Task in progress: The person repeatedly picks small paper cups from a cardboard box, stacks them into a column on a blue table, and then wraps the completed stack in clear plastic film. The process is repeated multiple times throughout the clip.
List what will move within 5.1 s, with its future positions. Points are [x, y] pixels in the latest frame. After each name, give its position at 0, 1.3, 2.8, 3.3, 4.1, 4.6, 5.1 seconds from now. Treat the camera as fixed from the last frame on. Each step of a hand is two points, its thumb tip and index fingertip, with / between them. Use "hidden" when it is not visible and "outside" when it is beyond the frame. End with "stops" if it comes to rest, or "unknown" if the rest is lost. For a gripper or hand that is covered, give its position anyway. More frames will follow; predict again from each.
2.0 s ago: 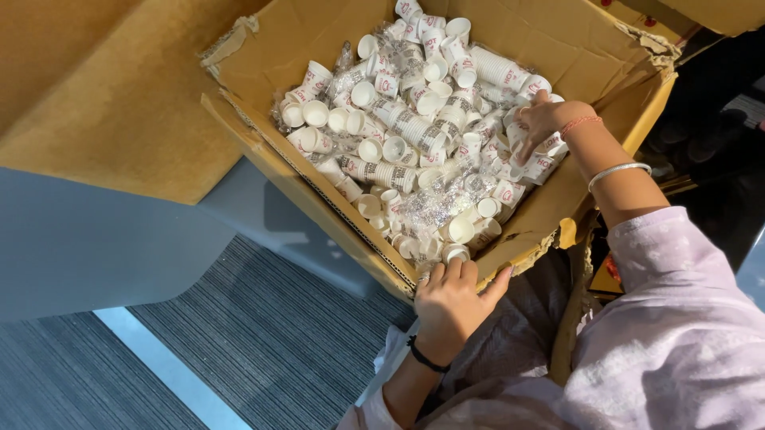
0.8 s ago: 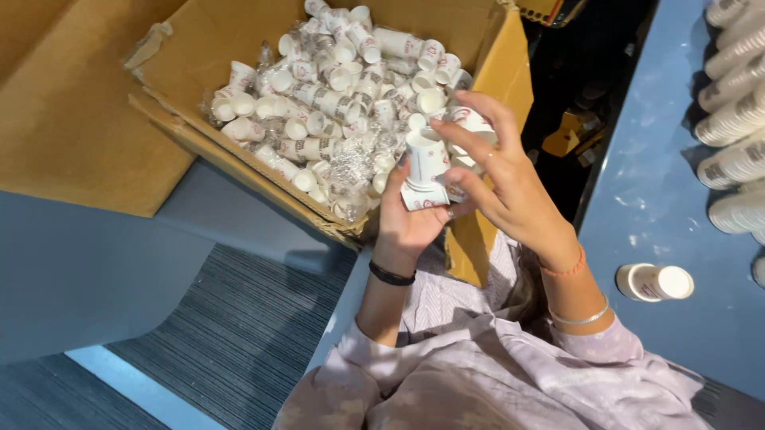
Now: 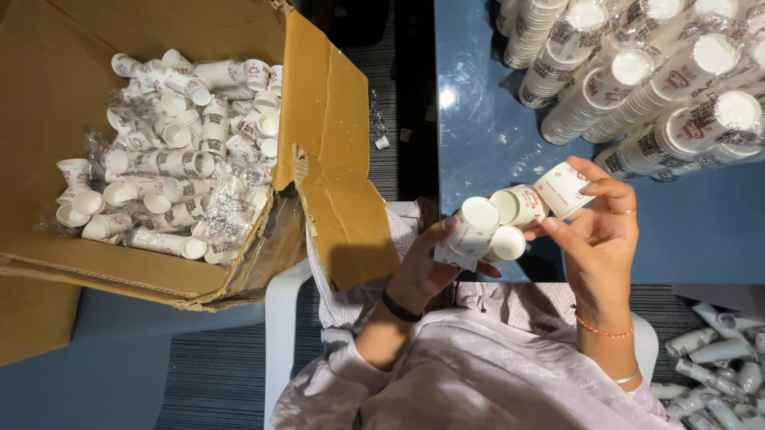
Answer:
bunch of white paper cups: [496, 221] [504, 224] [477, 235] [464, 225] [471, 222] [489, 237] [461, 231]
left hand: [445, 223]/[486, 209] [455, 231]/[488, 195] [417, 223]/[466, 207] [450, 224]/[467, 204] [465, 233]/[467, 211] [476, 244]/[482, 216] [441, 224]/[459, 201]
right hand: [547, 221]/[584, 187] [527, 218]/[558, 195] [493, 258]/[513, 248] [555, 215]/[569, 206] [552, 229]/[587, 212] [489, 263]/[516, 232] [500, 255]/[529, 218]

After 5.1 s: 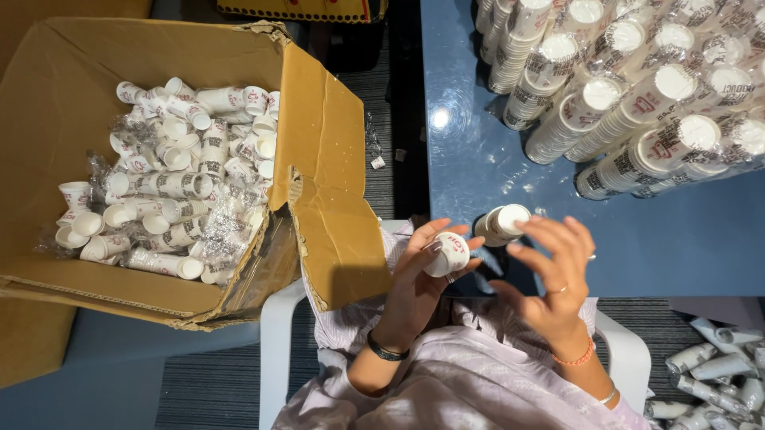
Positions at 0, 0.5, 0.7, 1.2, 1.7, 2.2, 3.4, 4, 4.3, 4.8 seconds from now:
bunch of white paper cups: [446, 254] [516, 226] [511, 220] [484, 205] [484, 205] [484, 205] [484, 205] hidden hidden hidden
few nested white paper cups: hidden hidden hidden hidden [273, 139] [265, 143] [427, 258] [424, 260] [426, 263] [447, 256]
left hand: [429, 246]/[446, 223] [415, 259]/[433, 247] [352, 263]/[377, 259] [177, 147]/[182, 141] [282, 191]/[297, 144] [273, 176]/[280, 148] [444, 284]/[444, 232] [437, 272]/[417, 230] [449, 282]/[438, 238] [466, 284]/[456, 235]
right hand: [485, 276]/[511, 241] [510, 242]/[534, 221] [505, 236]/[543, 204] [485, 229]/[545, 194] [498, 221]/[562, 193] [507, 219]/[568, 186] [456, 290]/[444, 257] [488, 227]/[519, 198] [467, 277]/[470, 255] [478, 267]/[481, 233]

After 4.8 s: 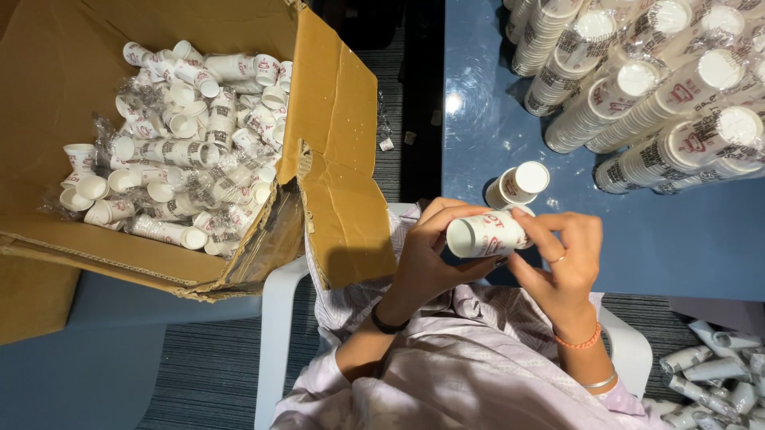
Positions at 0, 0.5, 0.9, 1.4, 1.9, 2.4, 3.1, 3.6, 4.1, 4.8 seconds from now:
few nested white paper cups: [488, 233] [516, 177] [533, 184] [540, 191] [548, 183] [544, 179] [515, 171] stops
short stack of white paper cups: hidden hidden hidden hidden hidden [263, 67] [263, 67] [263, 67] [261, 57] [261, 50]
left hand: [497, 265]/[490, 214] [528, 203]/[515, 159] [543, 203]/[525, 161] [548, 214]/[537, 171] [560, 208]/[544, 162] [547, 201]/[535, 156] [442, 201]/[416, 154] [248, 42]/[254, 54] [287, 57]/[291, 60] [273, 51]/[271, 41]
right hand: [509, 249]/[518, 214] [519, 194]/[552, 160] [510, 199]/[565, 160] [517, 200]/[561, 164] [523, 194]/[552, 162] [504, 193]/[534, 163] [495, 209]/[539, 163] [514, 211]/[574, 159] [543, 195]/[585, 151] [551, 195]/[589, 161]

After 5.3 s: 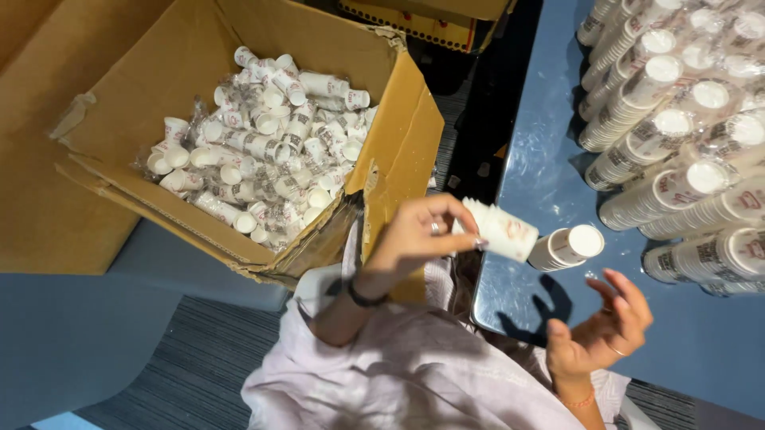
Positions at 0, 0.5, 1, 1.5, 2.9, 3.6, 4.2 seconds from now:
short stack of white paper cups: [496, 231] [501, 252] [533, 275] [517, 269] [545, 228] [593, 232] [590, 237]
left hand: [474, 235]/[471, 225] [480, 267]/[474, 259] [502, 279]/[484, 268] [496, 269]/[485, 260] [557, 257]/[543, 207] [601, 271]/[580, 184] [341, 157]/[336, 136]
right hand: [552, 310]/[620, 293] [587, 255]/[620, 253] [527, 298]/[559, 276] [548, 284]/[582, 254] [591, 254]/[618, 234] [610, 269]/[667, 243] [610, 278]/[676, 275]

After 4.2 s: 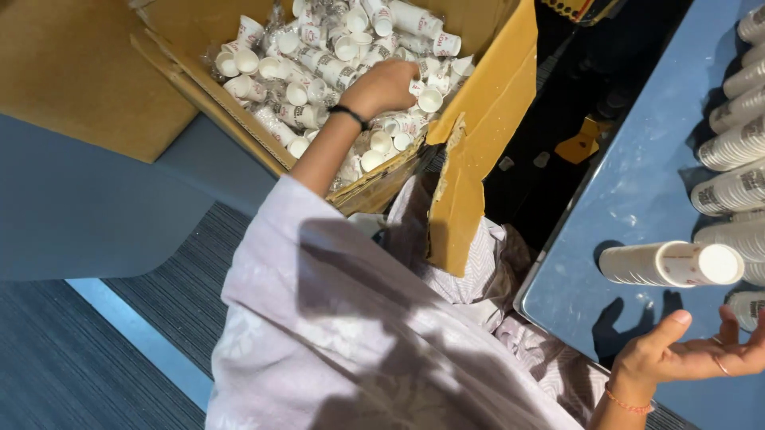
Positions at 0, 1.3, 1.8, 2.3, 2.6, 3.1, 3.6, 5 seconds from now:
handful of loose white paper cups: hidden [412, 130] [407, 91] [406, 94] [528, 233] [588, 270] [635, 276] [583, 219]
left hand: [416, 104]/[417, 81] [418, 126]/[405, 103] [415, 99]/[405, 62] [383, 114]/[410, 41] [490, 266]/[548, 186] [567, 312]/[617, 225] [607, 291]/[643, 228] [563, 227]/[572, 186]
right hand: [680, 312]/[763, 331] [692, 315]/[759, 326] [696, 314]/outside [656, 341]/[711, 351] [572, 330]/[615, 302] [607, 322]/[630, 325] [655, 335]/[688, 351] [613, 315]/[711, 343]

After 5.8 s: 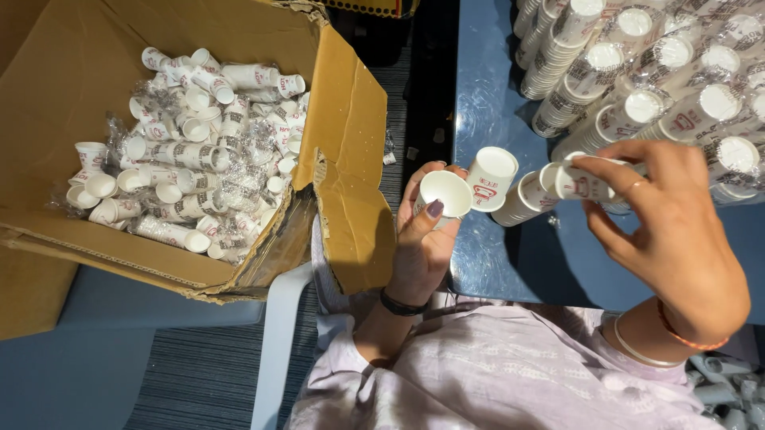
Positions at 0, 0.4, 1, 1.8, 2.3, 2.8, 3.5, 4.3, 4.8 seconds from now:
handful of loose white paper cups: [464, 189] [485, 203] [459, 200] [577, 162] [565, 179] stops
clear plastic sleeve: [240, 179] [240, 179] [240, 179] [240, 179] [240, 179] [249, 167] [251, 118] [582, 309] [642, 122]
left hand: [441, 210]/[440, 167] [467, 223]/[467, 180] [477, 217]/[461, 170] [587, 197]/[566, 144] [436, 203]/[440, 169] [238, 159]/[223, 152] [248, 157]/[240, 156] [455, 279]/[460, 270] [548, 164]/[542, 137]
right hand: [596, 203]/[594, 155] [541, 213]/[546, 139] [578, 200]/[623, 167] [595, 193]/[663, 131] [581, 210]/[610, 187] [574, 211]/[582, 195] [610, 252]/[616, 240] [520, 281]/[510, 263] [603, 168]/[606, 157]

